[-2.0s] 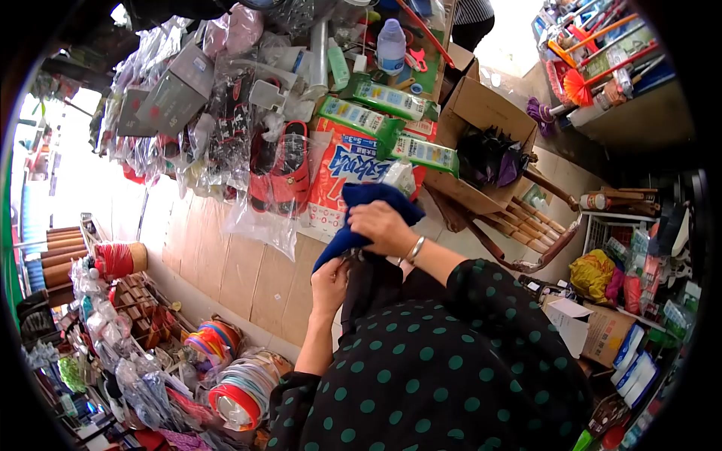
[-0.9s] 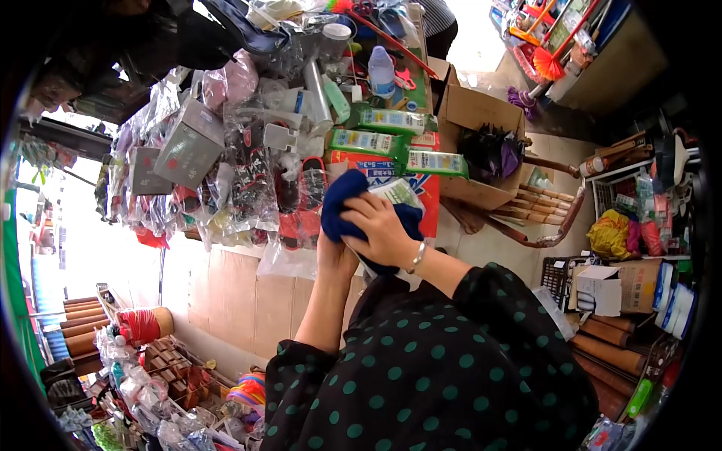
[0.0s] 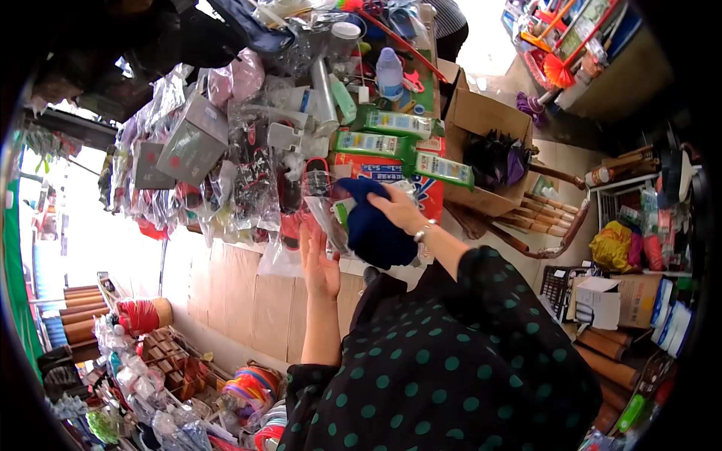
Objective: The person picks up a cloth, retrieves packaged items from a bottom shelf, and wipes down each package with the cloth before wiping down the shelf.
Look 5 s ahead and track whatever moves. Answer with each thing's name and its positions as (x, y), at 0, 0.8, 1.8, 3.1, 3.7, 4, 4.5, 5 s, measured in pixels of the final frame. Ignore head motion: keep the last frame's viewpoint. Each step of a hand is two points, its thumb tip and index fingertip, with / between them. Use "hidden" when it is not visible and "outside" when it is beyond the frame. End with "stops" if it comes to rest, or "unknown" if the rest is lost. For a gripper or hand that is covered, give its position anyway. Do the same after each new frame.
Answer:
dark blue cloth: (377, 229) (381, 212) (388, 220) (420, 209) (429, 198) (403, 204) (424, 230) (469, 242)
white power strip in clear plastic packaging: (346, 215) (360, 239) (362, 238) (364, 233) (369, 235) (357, 240) (368, 235) (378, 223)
left hand: (304, 243)/(307, 226) (323, 257)/(331, 257) (322, 258)/(340, 245) (316, 260)/(329, 245) (379, 250)/(357, 218) (387, 246)/(362, 212) (389, 246)/(361, 211) (379, 257)/(382, 220)
right hand: (371, 195)/(369, 190) (367, 238)/(361, 222) (376, 249)/(377, 233) (418, 212)/(422, 201) (424, 223)/(430, 206) (379, 213)/(383, 198) (415, 242)/(417, 227) (491, 222)/(472, 219)

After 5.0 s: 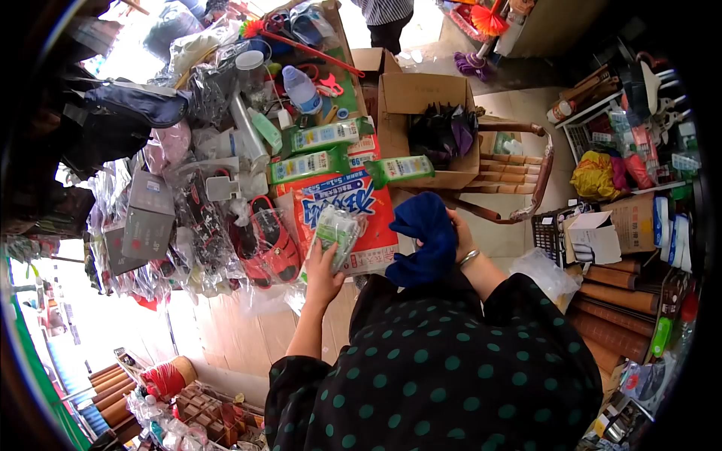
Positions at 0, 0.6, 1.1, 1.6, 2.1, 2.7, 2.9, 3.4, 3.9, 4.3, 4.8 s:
dark blue cloth: (424, 237) (353, 199) (316, 250) (305, 228) (286, 284) (307, 207) (279, 242) (328, 203) (372, 200) (354, 237) (339, 231)
white power strip in clear plastic packaging: (329, 244) (339, 240) (339, 228) (339, 250) (325, 244) (299, 265) (326, 285) (328, 267) (351, 256) (357, 262) (323, 277)
left hand: (341, 275)/(331, 241) (321, 251)/(306, 239) (335, 277)/(326, 277) (322, 282)/(318, 279) (327, 278)/(324, 270) (293, 289)/(291, 284) (321, 292)/(321, 285) (302, 286)/(306, 280) (347, 251)/(341, 240) (346, 277)/(345, 265) (327, 273)/(317, 262)
right hand: (441, 209)/(421, 212) (387, 149)/(335, 162) (331, 284)/(315, 264) (292, 224)/(292, 219) (303, 286)/(292, 279) (295, 199)/(300, 194) (303, 273)/(304, 268) (327, 194)/(331, 195) (381, 195)/(377, 196) (334, 214)/(341, 218) (317, 278)/(313, 252)

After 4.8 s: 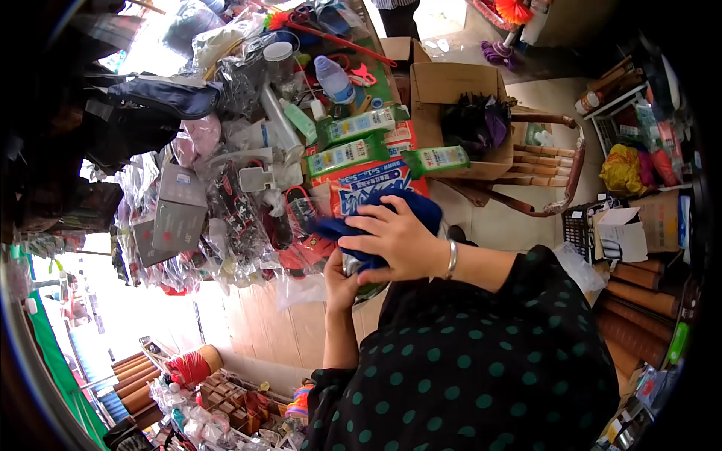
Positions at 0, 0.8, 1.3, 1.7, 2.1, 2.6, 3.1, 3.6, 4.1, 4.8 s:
dark blue cloth: (384, 222) (334, 224) (395, 267) (410, 216) (401, 225) (404, 225) (380, 242) (367, 279) (316, 252) (393, 265)
white power strip in clear plastic packaging: (363, 268) (330, 252) (303, 237) (322, 222) (331, 223) (331, 222) (338, 217) (331, 251) (338, 261) (297, 239)
left hand: (367, 264)/(357, 253) (286, 259)/(289, 234) (255, 242)/(260, 218) (286, 242)/(279, 224) (278, 228)/(274, 222) (288, 228)/(270, 218) (294, 228)/(285, 216) (294, 243)/(318, 216) (299, 249)/(320, 223) (260, 229)/(276, 208)
right hand: (361, 270)/(356, 243) (327, 251)/(312, 205) (380, 267)/(368, 238) (407, 240)/(401, 213) (414, 255)/(397, 241) (416, 248)/(404, 230) (393, 273)/(377, 259) (388, 299)/(368, 282) (319, 293)/(302, 272) (388, 256)/(383, 250)

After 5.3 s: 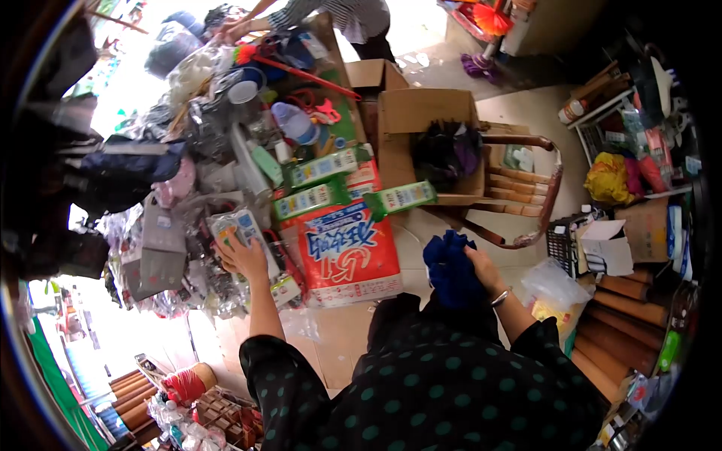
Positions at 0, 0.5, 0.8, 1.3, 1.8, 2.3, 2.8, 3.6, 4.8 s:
dark blue cloth: (452, 268) (482, 262) (453, 249) (338, 252) (336, 260) (359, 228) (352, 228) (343, 277) (363, 277)
power strip in green packaging: (402, 197) (411, 195) (365, 239) (344, 276) (346, 268) (349, 260) (348, 262) (345, 291) (298, 283)
left hand: (259, 241)/(235, 227) (388, 215)/(388, 187) (359, 268)/(343, 248) (346, 286)/(326, 275) (349, 288)/(328, 274) (347, 286)/(343, 283) (355, 289)/(351, 281) (333, 310)/(312, 293) (290, 292)/(279, 283)
right hand: (465, 247)/(454, 249) (496, 242)/(484, 245) (458, 240)/(448, 240) (341, 270)/(335, 257) (343, 280)/(332, 273) (358, 230)/(360, 222) (340, 210)/(344, 208) (326, 252)/(315, 257) (352, 241)/(346, 240)

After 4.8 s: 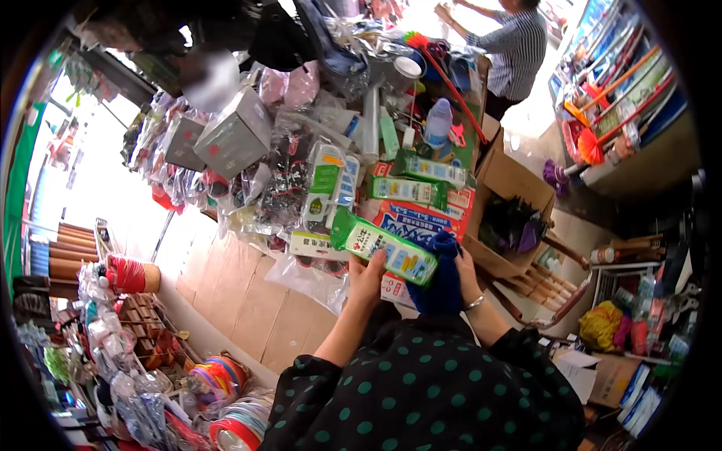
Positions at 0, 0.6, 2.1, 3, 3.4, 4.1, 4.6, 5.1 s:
dark blue cloth: (440, 276) (401, 256) (415, 258) (435, 254) (416, 254) (473, 262) (403, 248) (394, 252)
power strip in green packaging: (385, 248) (387, 290) (387, 267) (383, 260) (391, 268) (396, 248) (372, 264) (402, 239)
left hand: (381, 251)/(366, 237) (397, 282)/(398, 254) (394, 284)/(396, 261) (391, 276)/(394, 254) (399, 285)/(403, 258) (385, 272)/(368, 241) (368, 281)/(363, 256) (366, 278)/(361, 256)
right hand: (454, 242)/(443, 238) (382, 242)/(388, 231) (400, 241)/(395, 237) (440, 224)/(424, 215) (411, 222)/(404, 229) (487, 232)/(477, 238) (384, 271)/(380, 252) (384, 269)/(377, 252)

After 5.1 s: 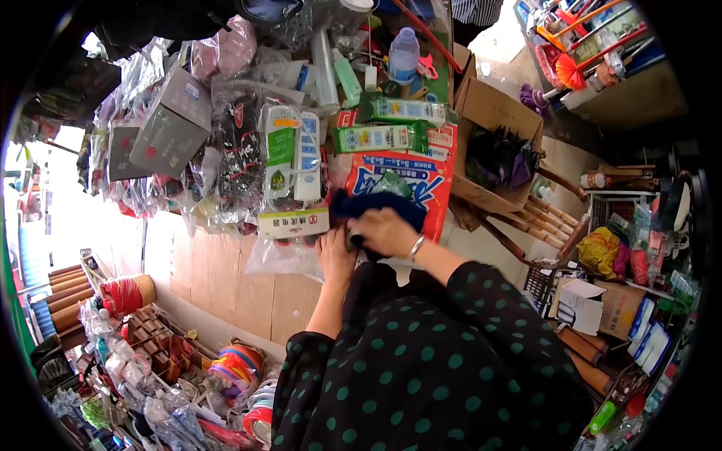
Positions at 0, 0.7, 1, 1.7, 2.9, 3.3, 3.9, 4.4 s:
dark blue cloth: (378, 213) (410, 198) (444, 199) (405, 194) (444, 231) (499, 242) (413, 193) (424, 218)
power strip in green packaging: (384, 194) (371, 214) (380, 217) (372, 243) (383, 230) (397, 233) (385, 215) (393, 232)
left hand: (352, 246)/(341, 223) (362, 253)/(348, 230) (372, 235)/(358, 218) (376, 197)/(360, 185) (377, 204)/(366, 189) (379, 235)/(389, 211) (387, 226)/(379, 199) (387, 247)/(382, 217)
right hand: (370, 233)/(358, 217) (411, 186)/(407, 171) (455, 172)/(451, 161) (395, 208)/(391, 193) (448, 230)/(443, 216) (512, 230)/(502, 212) (408, 198)/(409, 184) (423, 209)/(426, 185)

